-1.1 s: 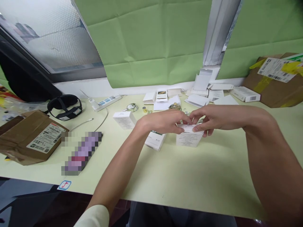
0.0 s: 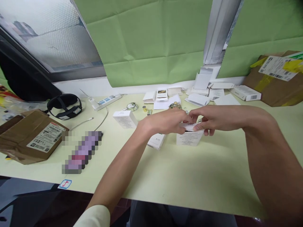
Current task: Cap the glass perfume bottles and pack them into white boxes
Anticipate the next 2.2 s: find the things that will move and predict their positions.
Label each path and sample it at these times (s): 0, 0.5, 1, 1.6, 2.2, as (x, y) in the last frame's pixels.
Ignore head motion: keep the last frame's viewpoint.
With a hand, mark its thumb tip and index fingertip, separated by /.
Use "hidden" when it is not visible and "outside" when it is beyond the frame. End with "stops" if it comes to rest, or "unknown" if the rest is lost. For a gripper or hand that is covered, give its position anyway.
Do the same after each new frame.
right hand: (196, 130)/(196, 129) (196, 130)/(197, 129) (197, 131)/(196, 130) (198, 132)/(191, 128) (196, 132)/(190, 129)

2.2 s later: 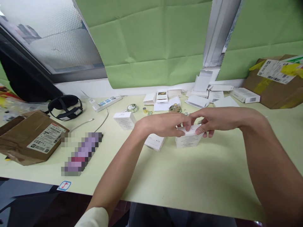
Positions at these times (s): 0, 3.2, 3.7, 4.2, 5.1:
white perfume box with printed text: (189, 137) (131, 111) (125, 108) stops
white perfume box with flower picture: (155, 140) (155, 140) (155, 140) (155, 134) (161, 142)
left hand: (183, 134)/(189, 133) (130, 111)/(132, 106) (161, 117)/(157, 112) (158, 135)/(160, 116) (169, 148)/(178, 131)

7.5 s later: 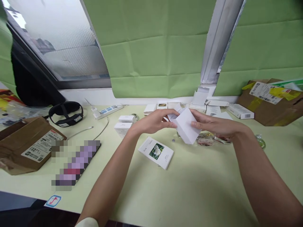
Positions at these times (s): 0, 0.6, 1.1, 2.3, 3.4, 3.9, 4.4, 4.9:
white perfume box with flower picture: (156, 153) (156, 153) (161, 154) (171, 143) (174, 149) (174, 148) stops
white cardboard box insert: (187, 125) (186, 116) hidden hidden hidden (177, 138) (173, 138) (171, 137)
left hand: (178, 126)/(182, 119) (181, 113)/(179, 111) (162, 176)/(173, 149) (170, 140)/(160, 123) (173, 146)/(165, 129) (173, 145)/(164, 130) (171, 143)/(162, 128) (171, 141)/(162, 128)
right hand: (192, 127)/(184, 109) (193, 121)/(185, 107) (205, 110)/(200, 108) (196, 119)/(192, 114) (182, 125)/(178, 117) (181, 127)/(178, 118) (178, 130)/(174, 122) (178, 132)/(179, 125)

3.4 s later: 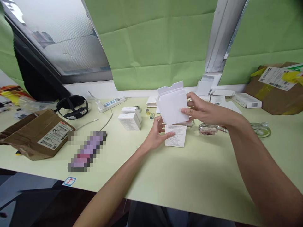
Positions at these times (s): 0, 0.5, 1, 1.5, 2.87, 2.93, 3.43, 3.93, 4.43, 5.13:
white cardboard box insert: (173, 105) (173, 107) (170, 110) (169, 111) (177, 114) (177, 114) (177, 115) (176, 119) (176, 122) (175, 124)
right hand: (183, 111)/(180, 104) (183, 114)/(179, 106) (179, 117)/(176, 110) (179, 119)/(180, 112) (182, 117)/(175, 114) (182, 117)/(175, 114) (183, 118)/(177, 119) (177, 120)/(177, 125) (177, 121)/(174, 123) (176, 124)/(179, 128)

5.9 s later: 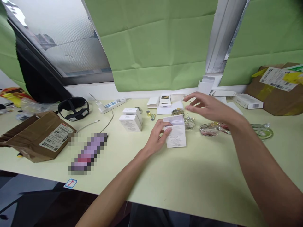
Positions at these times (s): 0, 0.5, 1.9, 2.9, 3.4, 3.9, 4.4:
white perfume box with flower picture: (176, 134) (166, 140) (159, 137) stops
clear glass perfume bottle with silver cap: (139, 110) (139, 110) (139, 110) (139, 110) (139, 105) (138, 100) (171, 112)
left hand: (170, 129)/(171, 127) (164, 129)/(159, 131) (165, 131)/(166, 124) (137, 103)/(136, 97) unknown
right hand: (187, 109)/(183, 104) (206, 100)/(204, 98) (290, 124)/(284, 123) (287, 130)/(286, 130) (290, 130)/(286, 130) (289, 130)/(287, 130) (217, 125)/(215, 112)

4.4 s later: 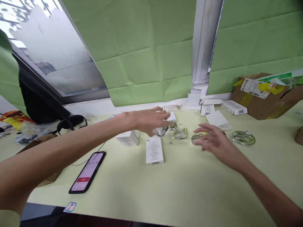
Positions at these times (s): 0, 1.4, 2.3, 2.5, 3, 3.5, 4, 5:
white perfume box with flower picture: (154, 150) (161, 150) (173, 145) stops
clear glass perfume bottle with silver cap: (160, 130) (192, 142) (168, 132) (168, 134) (168, 137) (169, 137) (170, 137) (168, 141)
left hand: (155, 137)/(171, 129) (161, 147)/(158, 142) (169, 144)/(164, 139) (169, 146)/(164, 140) (169, 146)/(162, 138) (169, 147)/(163, 137) (170, 147)/(163, 137) (167, 145)/(165, 137)
right hand: (200, 141)/(199, 127) (191, 145)/(190, 136) (169, 135)/(171, 128) (170, 137)/(172, 131) (169, 140)/(170, 132) (169, 141)/(175, 135) (173, 140)/(178, 134) (168, 136)/(166, 132)

